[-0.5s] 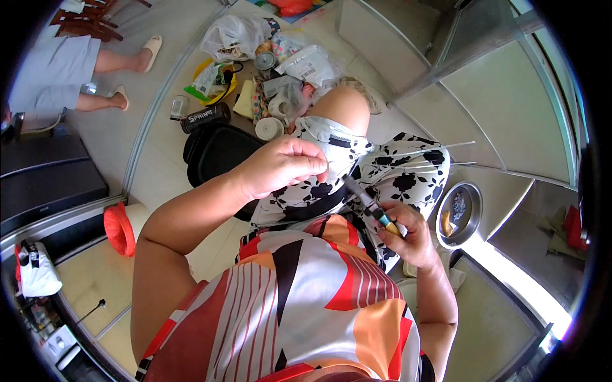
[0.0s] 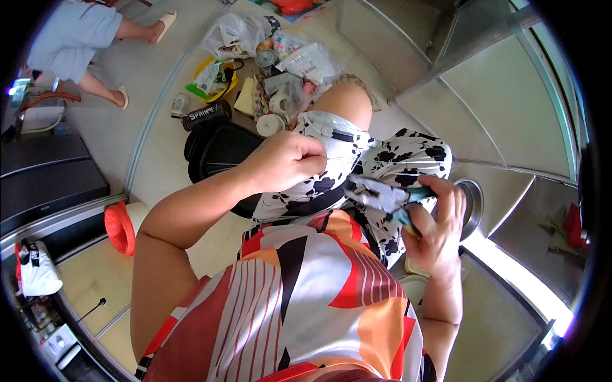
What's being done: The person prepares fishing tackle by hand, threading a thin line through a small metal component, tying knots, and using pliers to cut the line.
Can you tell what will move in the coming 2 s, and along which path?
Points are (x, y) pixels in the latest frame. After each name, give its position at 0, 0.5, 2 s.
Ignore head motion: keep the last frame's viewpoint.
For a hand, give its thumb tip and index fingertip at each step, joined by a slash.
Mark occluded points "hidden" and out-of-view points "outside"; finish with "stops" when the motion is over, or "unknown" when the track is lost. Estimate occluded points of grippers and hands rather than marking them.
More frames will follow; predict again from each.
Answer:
pliers with green and yellow handles: (392, 200) (381, 188) (377, 205)
small metal tackle piece with thin fishing line: (328, 159) (329, 175) (329, 182)
left hand: (322, 164)/(317, 170) (324, 180)/(315, 188) (323, 186)/(328, 187)
right hand: (408, 227)/(413, 213) (408, 210)/(405, 199) (398, 227)/(406, 217)

